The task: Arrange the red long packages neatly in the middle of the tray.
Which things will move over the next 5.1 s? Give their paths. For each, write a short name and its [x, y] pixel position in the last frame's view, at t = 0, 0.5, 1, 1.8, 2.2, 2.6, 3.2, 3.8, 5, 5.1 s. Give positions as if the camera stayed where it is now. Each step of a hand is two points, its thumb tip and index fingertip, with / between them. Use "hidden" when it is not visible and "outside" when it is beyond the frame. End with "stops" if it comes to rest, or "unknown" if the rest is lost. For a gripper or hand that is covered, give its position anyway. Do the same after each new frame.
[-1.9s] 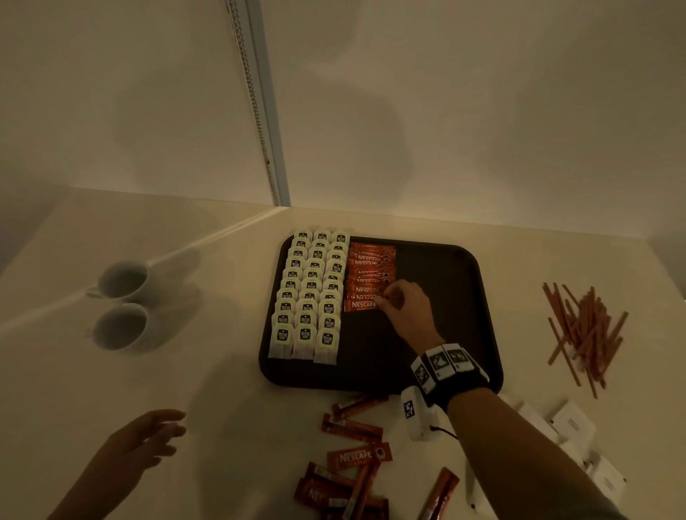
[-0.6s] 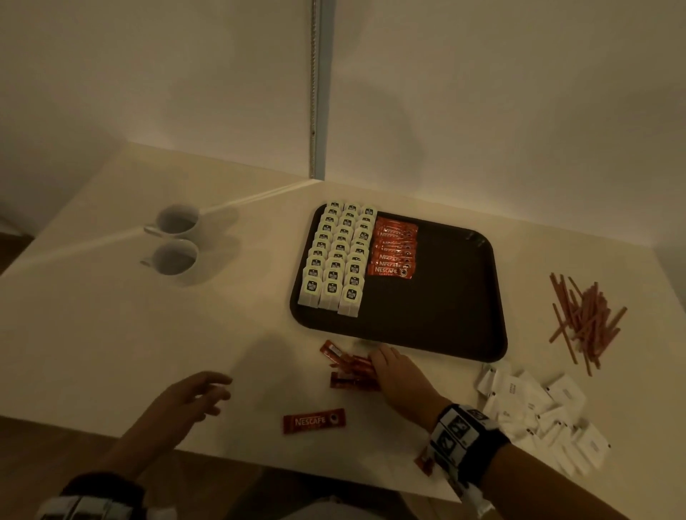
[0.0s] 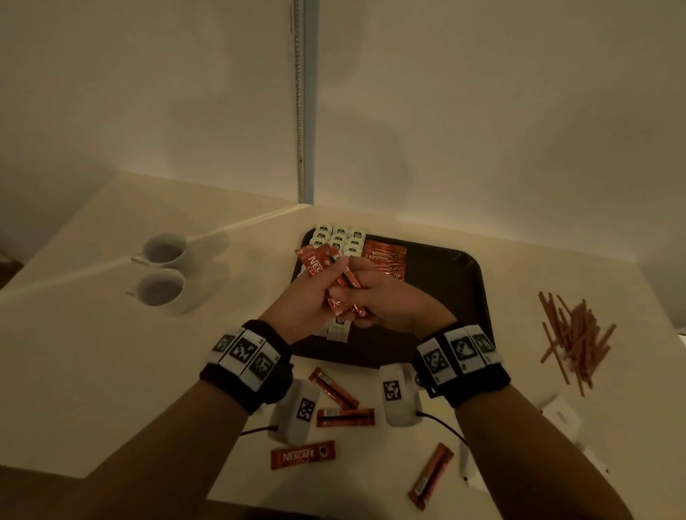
red Nescafe sachet: [345, 281] [358, 227] [383, 228] [384, 274] [379, 298] [377, 293] [382, 286] stops
red Nescafe sachet: [324, 272] [321, 247] [331, 231] [311, 246] [310, 251] [315, 249] [343, 246] [355, 242] [378, 303] [378, 303]
red Nescafe sachet: [320, 270] [320, 243] [328, 229] [309, 244] [309, 250] [310, 250] [328, 248] [320, 251] [317, 255] [316, 256]
red Nescafe sachet: [334, 294] [333, 257] [343, 267] [315, 286] [314, 287] [314, 289] [326, 289] [331, 296] [315, 293] [313, 295]
left hand: [344, 258]/[368, 264] [324, 224]/[341, 231] [358, 232]/[359, 227] [329, 232]/[329, 247] [311, 247]/[315, 251] [315, 250]/[319, 253] [343, 247]/[345, 245] [350, 249]/[351, 250] [317, 255]/[328, 256] [318, 255]/[328, 256]
right hand: [329, 290]/[324, 293] [370, 235]/[364, 222] [386, 233]/[387, 220] [403, 279]/[402, 274] [393, 303]/[394, 296] [392, 298]/[395, 292] [375, 259]/[376, 260] [373, 232]/[371, 224] [392, 306]/[394, 301] [391, 305]/[392, 299]

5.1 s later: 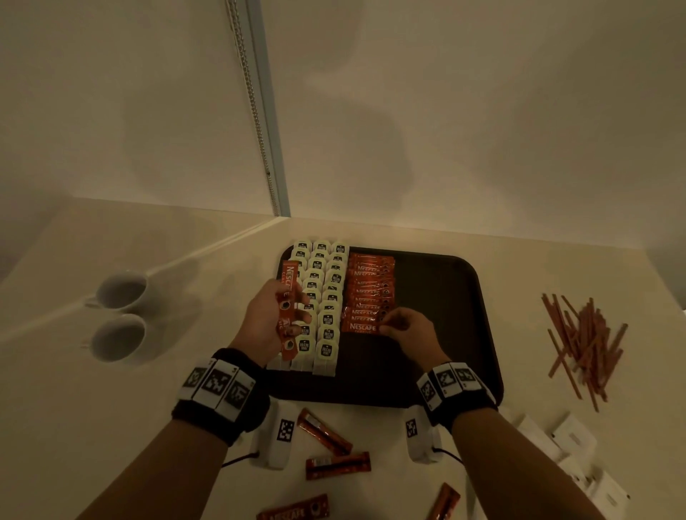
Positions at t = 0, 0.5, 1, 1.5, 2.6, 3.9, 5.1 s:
red Nescafe sachet: [288, 291] [308, 286] [321, 286] [315, 270] [367, 339] stops
red Nescafe sachet: [288, 337] [288, 339] [299, 339] [306, 327] [279, 310] [330, 291] [345, 287]
left hand: [291, 289]/[302, 290] [313, 287]/[319, 287] [326, 284]/[325, 281] [322, 270]/[325, 263] [271, 279]/[299, 283] [321, 298]/[326, 292] [332, 283]/[332, 274]
right hand: [381, 329]/[382, 322] [382, 324]/[387, 315] [361, 289]/[360, 286] [351, 252]/[346, 242] [386, 337]/[387, 332] [369, 286]/[356, 293] [368, 289]/[366, 282]

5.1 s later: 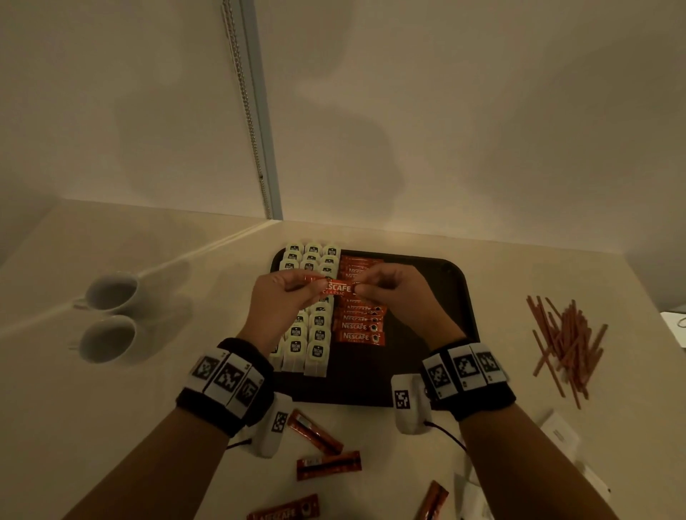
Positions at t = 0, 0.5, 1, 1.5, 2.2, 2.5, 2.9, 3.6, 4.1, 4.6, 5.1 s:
red Nescafe sachet: [337, 287] [364, 349] [358, 336] stops
red Nescafe sachet: [432, 501] [432, 501] [432, 501] [432, 501] [369, 428] [301, 414] [315, 395] [356, 327] [339, 294] [343, 286] [351, 279]
red Nescafe sachet: [315, 432] [315, 432] [315, 432] [315, 432] [315, 432] [307, 431] [329, 429] [352, 324] [350, 294] [312, 308] [312, 289]
red Nescafe sachet: [329, 465] [329, 465] [329, 465] [329, 465] [329, 465] [325, 475] [300, 461] [297, 404] [320, 325] [299, 318] [305, 304]
red Nescafe sachet: [285, 509] [285, 509] [285, 509] [285, 509] [322, 490] [315, 487] [296, 470] [291, 409] [309, 282] [291, 275] [299, 276]
left hand: [324, 284]/[324, 274] [219, 372]/[233, 365] [154, 442]/[170, 434] [227, 448]/[231, 430] [314, 498]/[339, 471] [315, 486]/[330, 445] [283, 465]/[289, 437] [286, 407]/[294, 416] [340, 287]/[352, 290] [318, 270]/[322, 285] [338, 286]/[339, 289]
right hand: [359, 290]/[357, 282] [382, 351]/[383, 346] [375, 339]/[379, 332] [369, 412]/[367, 397] [377, 450]/[376, 446] [306, 426]/[311, 415] [309, 414]/[315, 417] [352, 322]/[344, 333] [340, 301]/[336, 315] [354, 282]/[346, 264] [378, 264]/[378, 261]

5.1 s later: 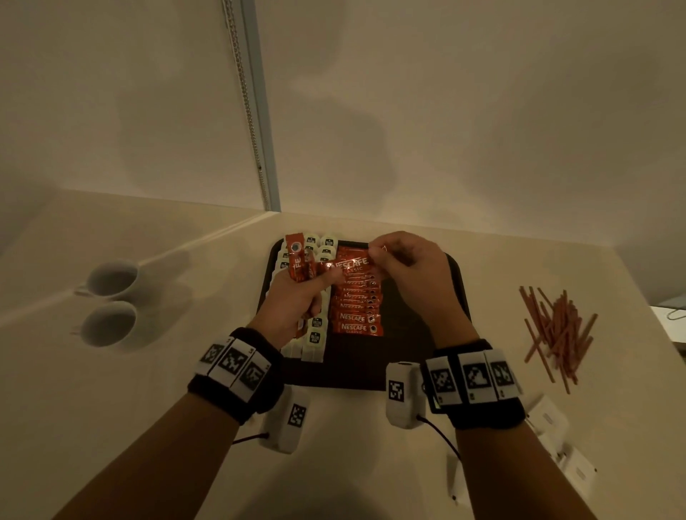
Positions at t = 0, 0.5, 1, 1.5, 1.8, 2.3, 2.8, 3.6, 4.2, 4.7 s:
red Nescafe sachet: [347, 264] [353, 293] [356, 329] [353, 326] stops
red Nescafe sachet: [310, 273] [291, 296] [289, 298] [288, 296] [302, 283] [309, 268] [329, 270] [352, 341] [352, 334] [352, 333]
red Nescafe sachet: [302, 289] [292, 307] [287, 309] [287, 310] [291, 317] [297, 313] [298, 313] [283, 303] [286, 298] [307, 291]
red Nescafe sachet: [297, 261] [277, 264] [265, 264] [263, 268] [269, 270] [267, 268] [272, 266] [263, 266] [265, 267] [277, 272]
left hand: [335, 270]/[336, 274] [311, 264]/[311, 269] [291, 276]/[296, 269] [292, 282]/[298, 275] [306, 278]/[311, 278] [311, 268]/[310, 272] [312, 266]/[314, 271] [285, 282]/[288, 279] [292, 282]/[295, 285] [302, 280]/[308, 277]
right hand: [373, 248]/[373, 245] [377, 294]/[376, 289] [373, 333]/[375, 328] [369, 329]/[373, 323] [370, 329]/[376, 322] [334, 280]/[333, 270] [351, 262]/[349, 256] [369, 342]/[371, 338] [369, 334]/[375, 328] [369, 335]/[376, 329]

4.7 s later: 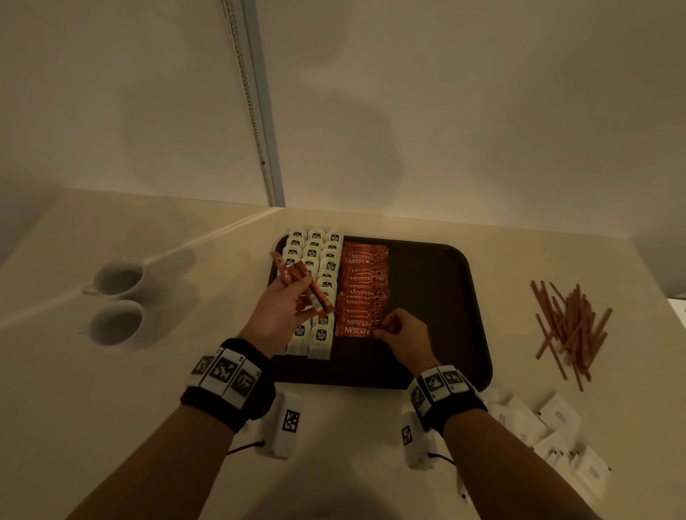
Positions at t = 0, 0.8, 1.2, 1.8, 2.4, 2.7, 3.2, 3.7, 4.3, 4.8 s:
red Nescafe sachet: [313, 288] [323, 275] [335, 266] [354, 284] [340, 276] [341, 285] [365, 345] [359, 336] stops
red Nescafe sachet: [282, 270] [296, 261] [280, 259] [300, 260] [308, 260] [307, 265] [276, 273] [277, 278] [325, 280] [334, 275]
left hand: [307, 277]/[314, 274] [311, 264]/[327, 262] [296, 250]/[319, 265] [327, 267]/[337, 262] [333, 273]/[334, 268] [330, 278]/[331, 276] [258, 263]/[293, 281] [266, 289]/[282, 288] [309, 292]/[312, 278] [314, 275]/[314, 261]
right hand: [376, 332]/[383, 326] [339, 268]/[330, 275] [349, 274]/[348, 267] [343, 269]/[332, 259] [360, 268]/[357, 263] [361, 285]/[354, 278] [384, 346]/[382, 338] [375, 337]/[379, 331] [366, 273]/[353, 284] [350, 277]/[346, 266]

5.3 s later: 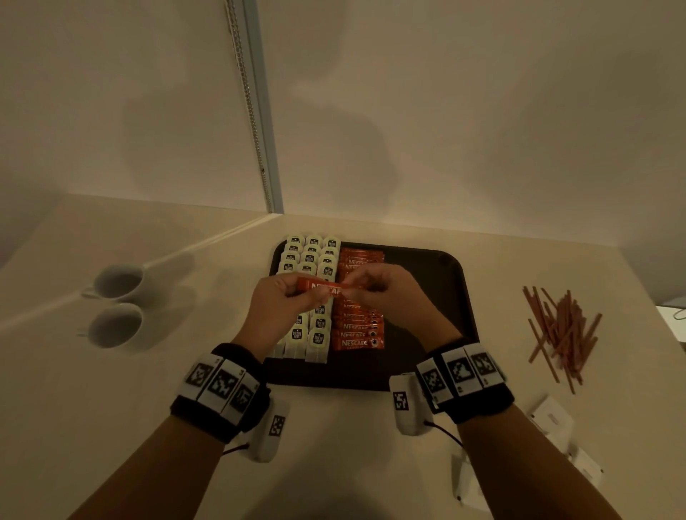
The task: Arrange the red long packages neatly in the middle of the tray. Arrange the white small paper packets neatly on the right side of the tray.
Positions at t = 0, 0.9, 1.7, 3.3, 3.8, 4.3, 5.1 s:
red Nescafe sachet: [326, 288] [355, 348] stops
pile of white paper packets: [548, 444] [548, 444] [548, 444] [548, 444] hidden hidden [381, 454]
left hand: [327, 290]/[327, 280] [248, 373]/[254, 355] [360, 355]/[365, 302] unknown
right hand: [346, 291]/[344, 285] [375, 349]/[379, 341] [387, 317]/[391, 297] unknown

